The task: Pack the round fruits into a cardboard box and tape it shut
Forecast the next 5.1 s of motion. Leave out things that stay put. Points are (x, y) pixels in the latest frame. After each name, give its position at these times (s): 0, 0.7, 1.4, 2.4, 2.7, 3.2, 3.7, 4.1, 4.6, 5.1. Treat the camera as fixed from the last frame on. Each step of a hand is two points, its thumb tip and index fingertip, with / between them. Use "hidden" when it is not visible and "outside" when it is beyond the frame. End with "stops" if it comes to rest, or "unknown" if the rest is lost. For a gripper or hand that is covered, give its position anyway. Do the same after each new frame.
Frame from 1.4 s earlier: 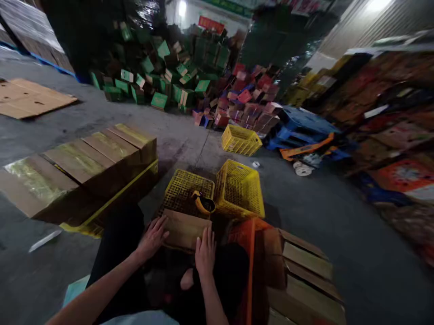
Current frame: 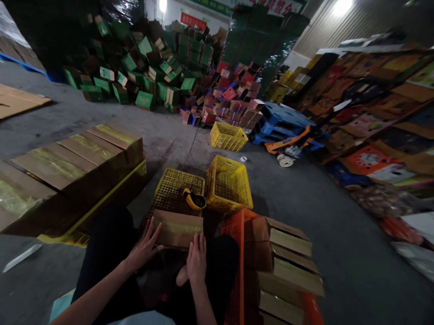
left hand: (162, 243)/(161, 224) (168, 240)/(162, 219) (171, 249)/(171, 225) (158, 248)/(169, 225) (158, 249)/(157, 226) (153, 250)/(151, 227) (143, 247)/(150, 227) (144, 248)/(150, 229) (144, 249)/(151, 228) (160, 243)/(159, 225)
right hand: (191, 244)/(196, 233) (198, 231)/(201, 223) (184, 235)/(187, 224) (171, 240)/(171, 227) (171, 240)/(172, 228) (166, 240)/(169, 228) (154, 229)/(152, 220) (155, 230)/(154, 219) (155, 227)/(154, 217) (178, 231)/(178, 220)

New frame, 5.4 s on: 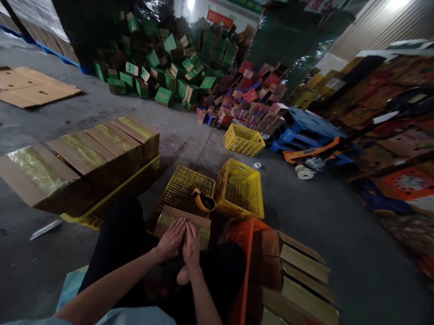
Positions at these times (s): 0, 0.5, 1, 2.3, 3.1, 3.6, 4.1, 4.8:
small taped brown cardboard box: (184, 227) (185, 228) (184, 228) (185, 230) (182, 230) (176, 225) (193, 228) (198, 232)
left hand: (176, 244)/(188, 223) (177, 241)/(177, 219) (170, 234)/(174, 220) (169, 229)/(164, 213) (165, 231)/(160, 213) (181, 244)/(184, 221) (200, 249)/(211, 229) (189, 250)/(196, 229)
right hand: (188, 233)/(186, 222) (187, 233)/(186, 222) (178, 233)/(181, 221) (209, 233)/(209, 229) (208, 236)/(200, 233) unknown

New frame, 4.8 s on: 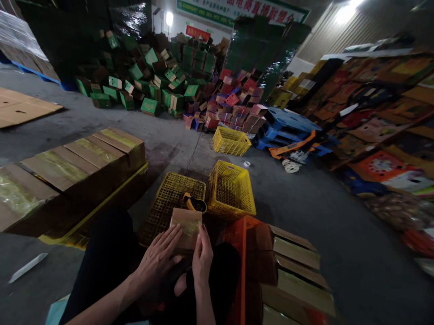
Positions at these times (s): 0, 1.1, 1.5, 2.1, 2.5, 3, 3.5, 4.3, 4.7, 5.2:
left hand: (177, 253)/(182, 230) (177, 247)/(183, 232) (177, 235)/(185, 224) (175, 231)/(181, 220) (175, 231)/(182, 220) (174, 234)/(180, 231) (175, 236)/(179, 232) (175, 236)/(176, 216) (174, 238)/(174, 218) (169, 236)/(171, 217)
right hand: (200, 237)/(200, 224) (184, 244)/(183, 232) (186, 242)/(186, 231) (181, 227)/(180, 218) (186, 232)/(187, 222) (173, 243)/(173, 231) (187, 249)/(191, 233) (189, 243)/(191, 232) (182, 231)/(184, 221) (171, 228)/(171, 217)

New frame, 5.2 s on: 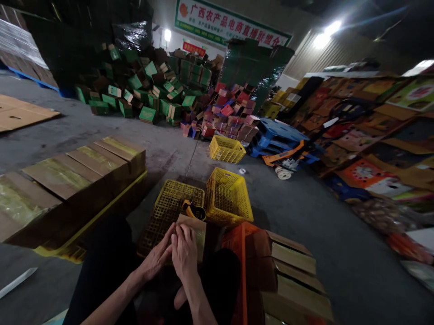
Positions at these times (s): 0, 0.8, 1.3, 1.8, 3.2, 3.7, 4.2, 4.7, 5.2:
left hand: (173, 244)/(174, 224) (176, 250)/(182, 232) (181, 249)/(187, 232) (197, 262)/(197, 234) (194, 265)/(198, 233) (192, 263)/(199, 233) (192, 256)/(198, 232) (190, 252)/(198, 231) (170, 271)/(184, 245)
right hand: (175, 235)/(174, 225) (179, 252)/(174, 239) (197, 255)/(195, 242) (200, 232)/(201, 230) (204, 248)/(202, 238) (205, 237)/(203, 231) (201, 246)/(202, 231) (196, 248)/(201, 233) (193, 245)/(201, 233)

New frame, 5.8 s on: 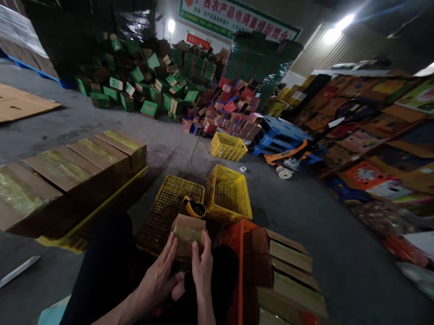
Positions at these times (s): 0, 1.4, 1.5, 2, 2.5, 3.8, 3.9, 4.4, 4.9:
small taped brown cardboard box: (189, 237) (168, 239) (168, 238) (167, 238) (167, 238) (175, 235) stops
left hand: (177, 267)/(176, 238) (197, 273)/(195, 243) (197, 273)/(195, 246) (192, 269)/(191, 245) (170, 261)/(170, 239) (164, 240)/(164, 227) (162, 239)/(163, 226) (153, 229)/(156, 223) (148, 227)/(151, 218)

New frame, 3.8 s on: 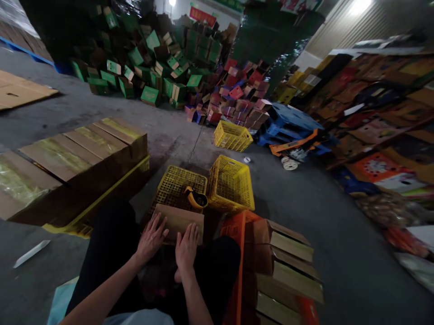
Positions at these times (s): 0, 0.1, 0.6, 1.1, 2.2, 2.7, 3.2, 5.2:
left hand: (167, 230)/(167, 218) (165, 229)/(166, 217) (156, 219)/(159, 213) (151, 217)/(154, 208) (176, 240)/(183, 229) (173, 235)/(179, 224) (167, 227)/(166, 212) (179, 230)/(181, 218)
right hand: (180, 233)/(190, 223) (176, 233)/(186, 223) (162, 233)/(170, 219) (152, 225)/(154, 209) (167, 224)/(167, 215) (185, 228)/(186, 219) (188, 233)/(202, 225) (162, 236)/(165, 222)

